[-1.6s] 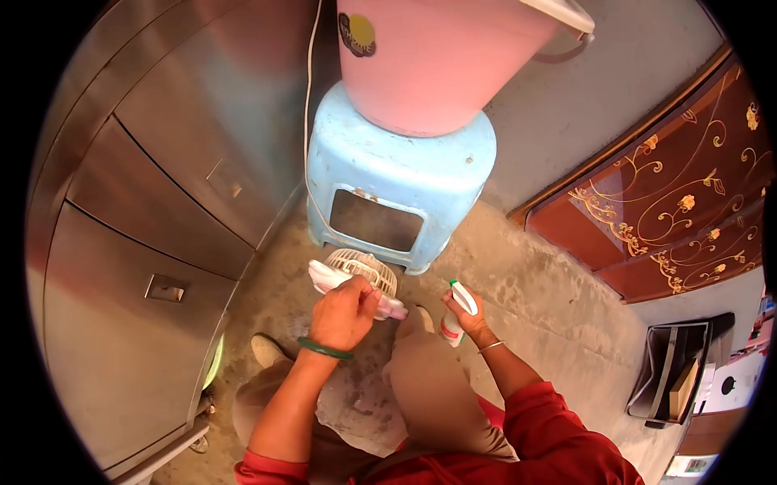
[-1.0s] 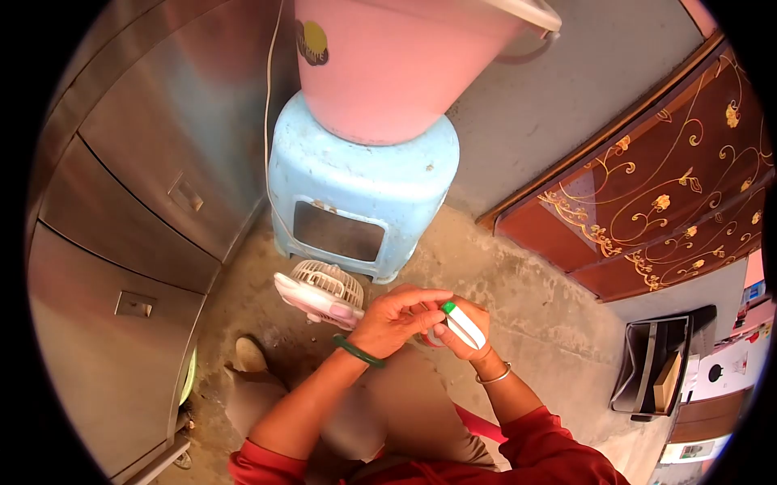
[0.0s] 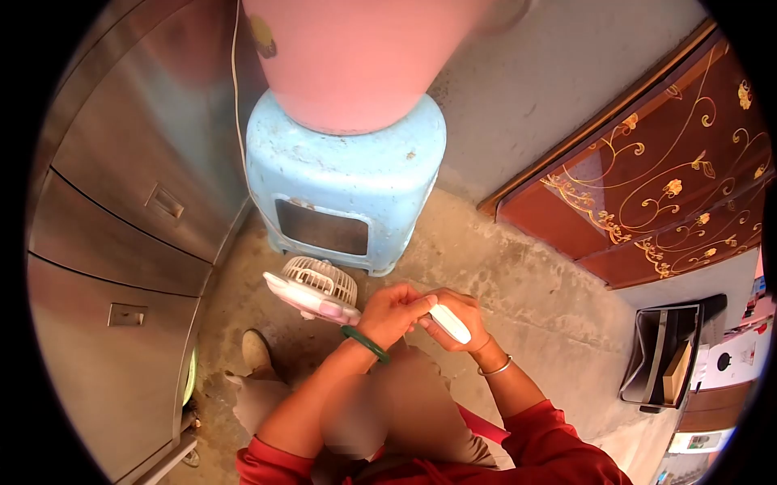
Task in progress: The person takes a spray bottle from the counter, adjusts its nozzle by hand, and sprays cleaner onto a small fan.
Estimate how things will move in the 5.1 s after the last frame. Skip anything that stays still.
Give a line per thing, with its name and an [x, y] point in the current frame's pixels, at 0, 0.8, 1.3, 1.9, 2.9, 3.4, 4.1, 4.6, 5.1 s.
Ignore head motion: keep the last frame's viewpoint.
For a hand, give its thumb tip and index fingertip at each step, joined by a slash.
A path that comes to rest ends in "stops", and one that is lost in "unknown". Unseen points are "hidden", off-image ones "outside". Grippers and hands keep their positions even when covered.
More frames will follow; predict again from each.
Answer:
white spray bottle with green nozzle: [446, 323] [440, 303] [440, 308] [454, 311] [465, 319] [465, 322] [460, 293] [454, 295] [473, 262]
left hand: [433, 299]/[428, 304] [396, 321]/[389, 320] [417, 287]/[411, 298] [441, 287]/[434, 291] [442, 318]/[435, 314] [436, 323]/[437, 308] [402, 303]/[399, 281] [403, 310]/[401, 289] [394, 312]/[391, 294]
right hand: [424, 318]/[426, 305] [426, 285]/[431, 283] [418, 310]/[421, 301] [438, 312]/[435, 299] [442, 333]/[445, 320] [445, 339]/[442, 330] [445, 276]/[450, 274] [437, 273]/[445, 277] [472, 223]/[465, 227]

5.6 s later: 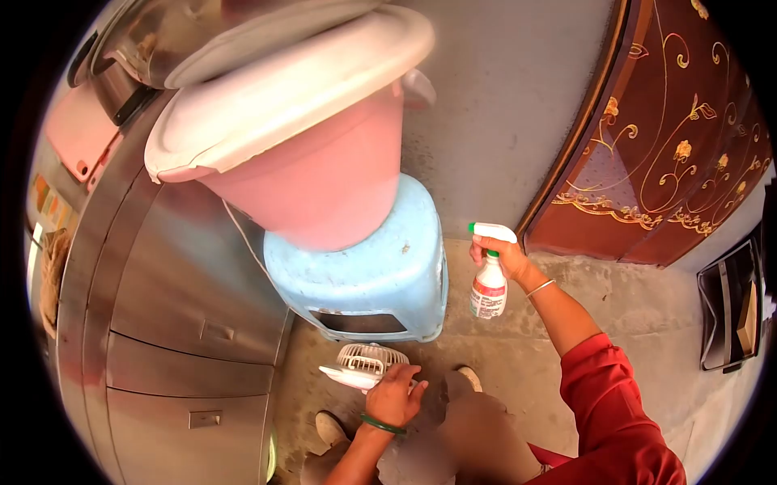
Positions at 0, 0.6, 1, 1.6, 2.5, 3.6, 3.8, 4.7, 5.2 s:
white spray bottle with green nozzle: [490, 275] [499, 256] [504, 312] [490, 315] [488, 335] [468, 350] [466, 351] [439, 361] [413, 362]
small white and pink fan: [367, 367] [379, 366] [383, 366] [380, 368] [371, 371] [338, 390] [329, 398] [314, 402] [317, 402]
left hand: [425, 385]/[417, 369] [418, 390]/[413, 375] [418, 394]/[414, 377] [416, 395]/[412, 381] [390, 389]/[394, 375] [330, 410]/[330, 400] [320, 416]/[318, 405] [308, 412]/[304, 405] [323, 422]/[311, 402]
right hand: [476, 236]/[477, 242] [475, 225]/[479, 234] [482, 293]/[485, 295] [471, 296]/[476, 299] [471, 330]/[475, 325] [451, 348]/[456, 343] [447, 350]/[452, 344] [424, 366]/[437, 364] [398, 364]/[409, 363]

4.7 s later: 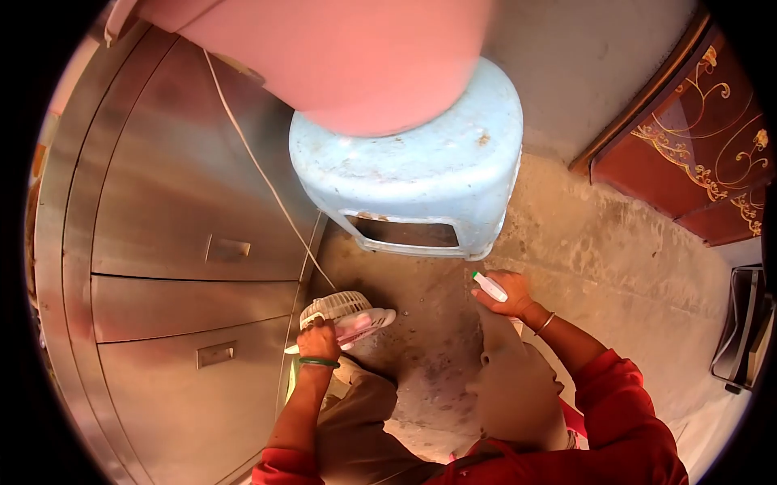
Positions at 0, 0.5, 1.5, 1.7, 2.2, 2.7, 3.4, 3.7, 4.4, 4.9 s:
white spray bottle with green nozzle: [492, 289] [463, 286] [402, 292] [391, 295] [382, 281] [357, 285] [316, 281] [307, 264] [309, 289] [438, 298]
left hand: [334, 338]/[330, 330] [350, 355]/[338, 331] [409, 367]/[411, 363] [409, 366]/[412, 364] [413, 367]/[418, 364] [412, 369]/[418, 365] [414, 376]/[423, 370] [413, 377]/[418, 373] [409, 378]/[412, 368] [419, 383]/[414, 367]
right hand: [475, 292]/[489, 291] [446, 287]/[458, 287] [361, 276]/[376, 269] [351, 280]/[367, 273] [344, 260]/[361, 257] [325, 265]/[342, 263] [278, 223]/[291, 234] [255, 197]/[271, 212] [265, 228]/[286, 240] [397, 246]/[412, 241]

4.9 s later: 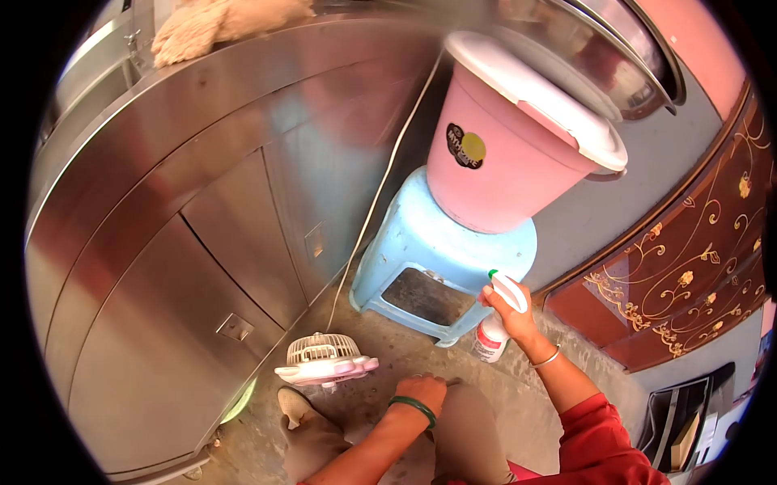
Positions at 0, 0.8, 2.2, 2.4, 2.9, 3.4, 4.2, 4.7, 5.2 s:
white spray bottle with green nozzle: [495, 325] [435, 256] [476, 305] [522, 311] [557, 300] [551, 304] [519, 338] [506, 326] [512, 311]
left hand: [437, 403]/[433, 391] [438, 391]/[439, 385] [440, 403]/[437, 388] [442, 407]/[436, 392] [439, 404]/[432, 384] [431, 402]/[423, 385] [542, 268]/[549, 263] [533, 264]/[539, 262] [534, 267]/[538, 263]
right hand: [485, 289]/[486, 291] [427, 183]/[430, 201] [461, 257]/[466, 277] [522, 270]/[520, 285] [556, 261]/[552, 275] [548, 266]/[546, 276] [519, 311]/[514, 316] [505, 301]/[500, 306] [509, 289]/[506, 292]

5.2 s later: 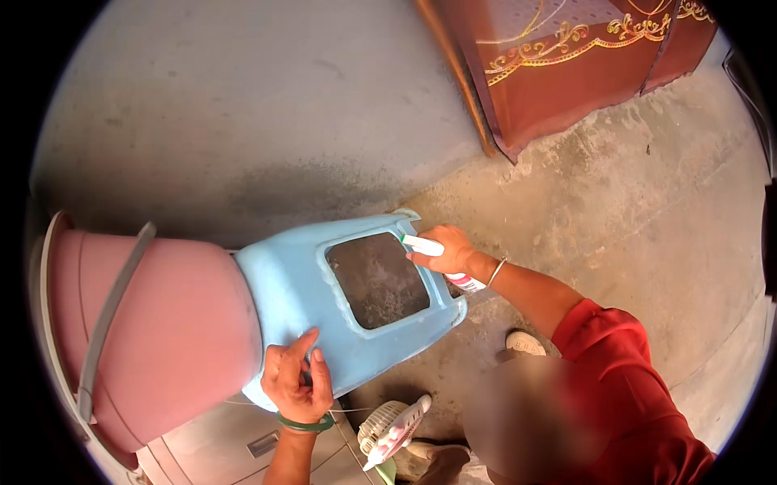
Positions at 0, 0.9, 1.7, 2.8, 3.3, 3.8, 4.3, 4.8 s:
white spray bottle with green nozzle: [450, 267] [368, 230] [487, 345] [498, 342] [490, 350] [461, 367] [433, 377] [413, 387]
left hand: [313, 351]/[312, 335] [312, 352]/[307, 342] [309, 353]/[307, 345] [306, 352]/[307, 346] [305, 353]/[306, 347] stops
right hand: [412, 259]/[421, 252] [303, 237]/[326, 230] [463, 354]/[470, 344] [487, 358]/[486, 346] [476, 365]/[478, 353] [445, 379]/[446, 369] [417, 391]/[421, 379] [391, 393]/[404, 387]

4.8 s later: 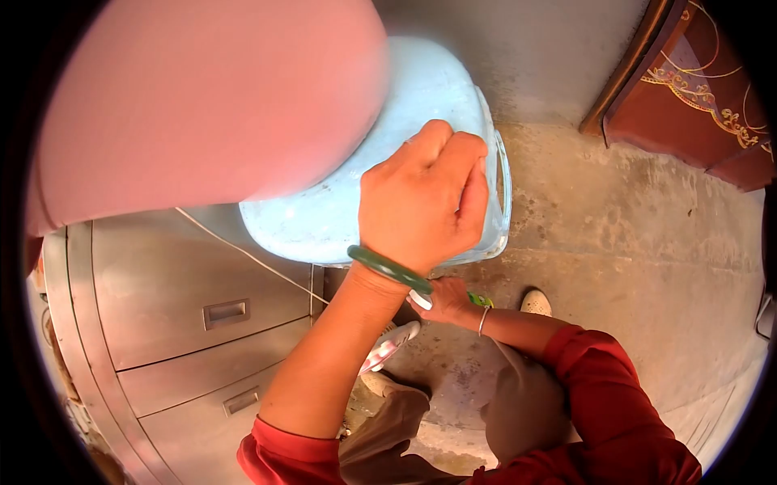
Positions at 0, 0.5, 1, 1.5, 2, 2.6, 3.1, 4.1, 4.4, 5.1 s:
white spray bottle with green nozzle: [439, 299] [403, 309] [387, 319] [370, 336] [268, 422] [275, 475] hidden hidden hidden hidden
left hand: [466, 163]/[477, 155] [377, 408]/[378, 397] [404, 413]/[399, 404] [399, 409]/[389, 398] [353, 402]/[282, 372] [332, 447]/[305, 424] unknown
right hand: [412, 298]/[427, 296] [383, 302]/[398, 294] [359, 304]/[369, 295] [347, 321]/[351, 309] [246, 399]/[240, 370] outside/[234, 466] [375, 366]/[376, 367] [399, 331]/[393, 342] [398, 362]/[402, 357] [449, 420]/[454, 407]

